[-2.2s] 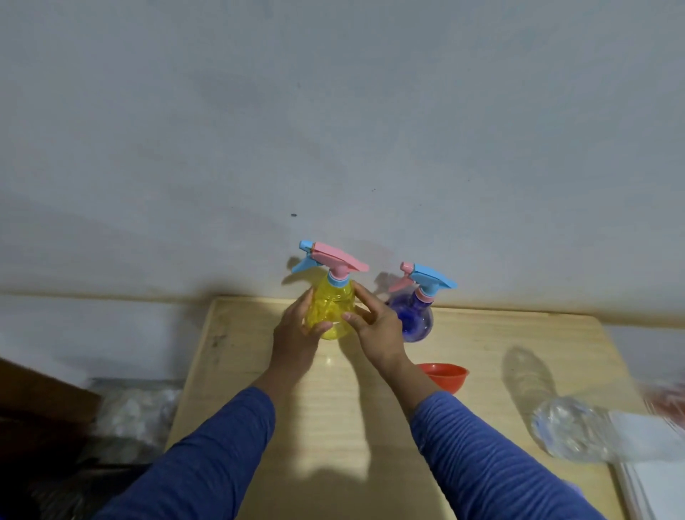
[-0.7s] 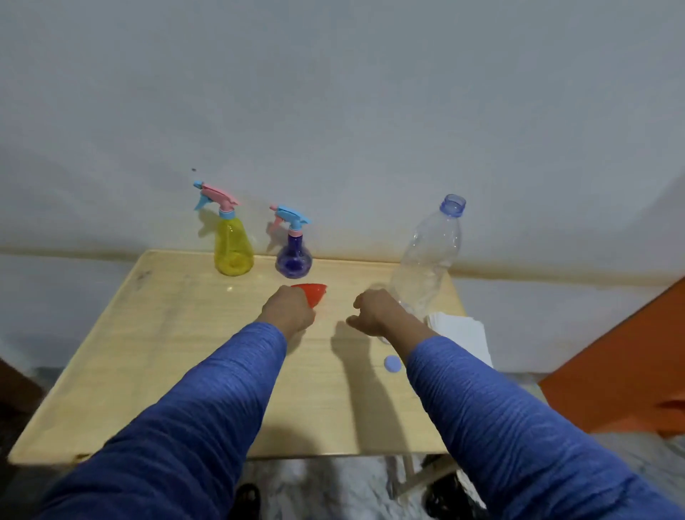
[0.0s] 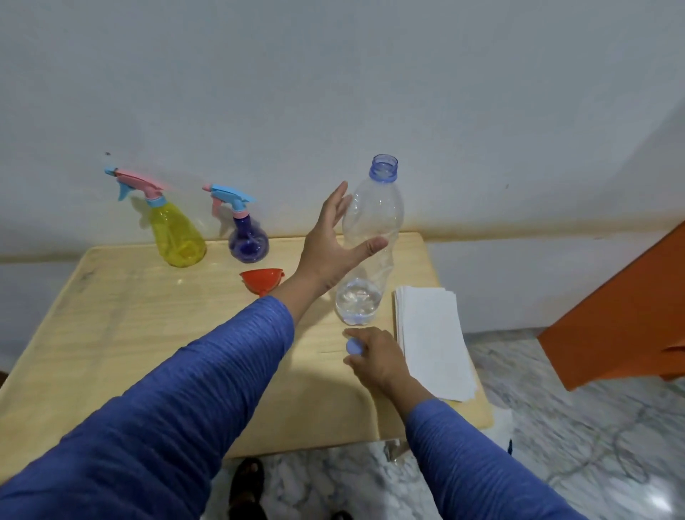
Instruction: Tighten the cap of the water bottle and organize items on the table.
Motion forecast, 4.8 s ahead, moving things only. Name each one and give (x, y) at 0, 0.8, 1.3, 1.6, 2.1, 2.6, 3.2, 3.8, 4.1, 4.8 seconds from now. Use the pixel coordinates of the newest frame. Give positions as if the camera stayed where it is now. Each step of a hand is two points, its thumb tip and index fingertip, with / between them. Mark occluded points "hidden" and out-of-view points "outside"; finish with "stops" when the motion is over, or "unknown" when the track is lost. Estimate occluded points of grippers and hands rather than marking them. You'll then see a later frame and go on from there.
clear plastic water bottle: (370, 241) (370, 241) (368, 241) (369, 241) (367, 241) (369, 241) (370, 241) (369, 236) (344, 230) (333, 201)
blue bottle cap: (354, 346) (407, 166) (382, 161) (382, 164) (380, 165) (382, 167) (386, 166) (378, 163) (340, 153) (327, 121)
red funnel: (262, 281) (262, 281) (262, 281) (262, 281) (262, 281) (262, 281) (262, 281) (262, 281) (262, 281) (277, 259)
left hand: (388, 239)/(345, 185) (380, 241)/(359, 201) (379, 243)/(359, 201) (380, 243)/(359, 201) (378, 244)/(356, 202) (379, 244)/(358, 201) (382, 247)/(355, 199) (358, 270)/(338, 231) (288, 286)/(287, 260) (272, 275)/(268, 237)
right hand: (345, 358)/(346, 329) (409, 178)/(410, 155) (387, 166)/(368, 148) (376, 167)/(379, 145) (369, 174)/(371, 159) (374, 176)/(371, 153) (378, 177)/(383, 157) (347, 249)/(395, 199) (324, 241)/(372, 191) (312, 208)/(361, 166)

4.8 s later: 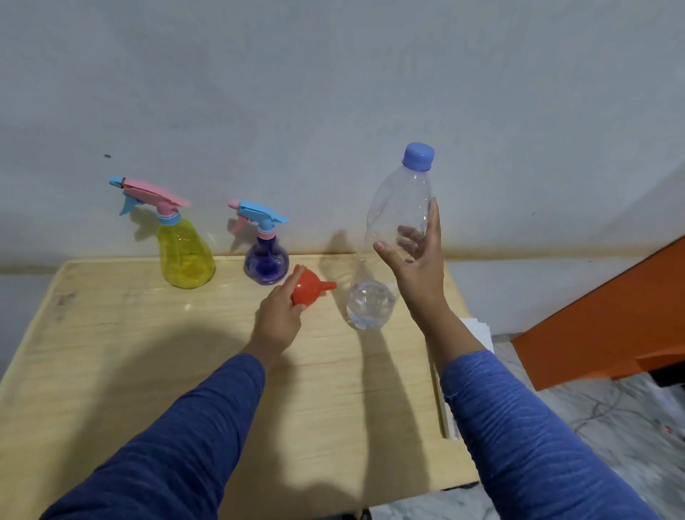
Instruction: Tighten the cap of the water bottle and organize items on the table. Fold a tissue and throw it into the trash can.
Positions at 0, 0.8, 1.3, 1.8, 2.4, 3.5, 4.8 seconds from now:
clear plastic water bottle: (394, 236) (394, 195) (387, 195) stops
blue bottle cap: (418, 157) (428, 130) (422, 129) stops
red funnel: (309, 287) (327, 264) stops
white tissue: hidden hidden hidden hidden (470, 376) (475, 379) (353, 321)
left hand: (303, 305)/(301, 263) (338, 278)/(312, 253) (341, 283)/(303, 264) (312, 288)/(305, 285) (439, 354)/(453, 338) (455, 379)/(457, 384) (331, 334)/(326, 329)
right hand: (374, 244)/(430, 201) (383, 208)/(428, 162) (378, 232)/(422, 180) (400, 301)/(413, 304) (479, 379)/(480, 383) (487, 408)/(478, 402) (383, 338)/(381, 329)

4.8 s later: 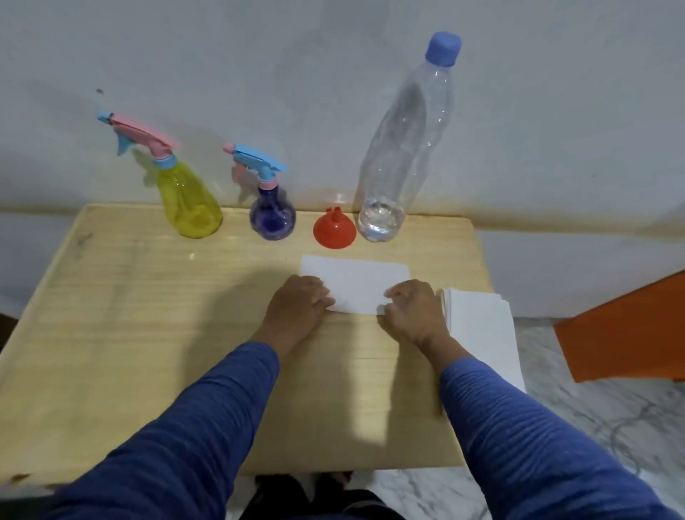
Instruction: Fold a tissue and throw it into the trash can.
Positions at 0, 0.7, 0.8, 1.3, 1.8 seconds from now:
white tissue: (355, 284) (355, 279) (353, 279) (274, 271) (132, 280)
left hand: (330, 296)/(327, 290) (347, 285)/(332, 253) (343, 283)/(328, 253) (261, 275)/(251, 246) (117, 287)/(109, 257)
right hand: (386, 306)/(387, 296) (359, 288)/(371, 261) (355, 286)/(368, 258) (273, 279)/(289, 250) (133, 289)/(151, 257)

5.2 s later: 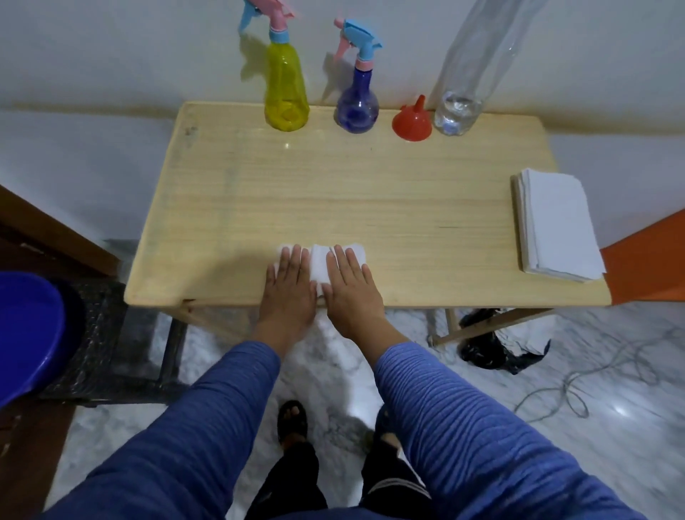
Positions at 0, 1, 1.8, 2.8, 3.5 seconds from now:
white tissue: (320, 268) (441, 281) (561, 318) (655, 317) (559, 328)
left hand: (311, 278)/(302, 245) (451, 314)/(419, 276) (538, 282)/(546, 275) (648, 312)/(637, 310) (555, 328)/(539, 320)
right hand: (326, 281)/(333, 250) (446, 312)/(441, 289) (604, 313)/(599, 297) (666, 334)/(677, 331) (571, 338)/(572, 336)

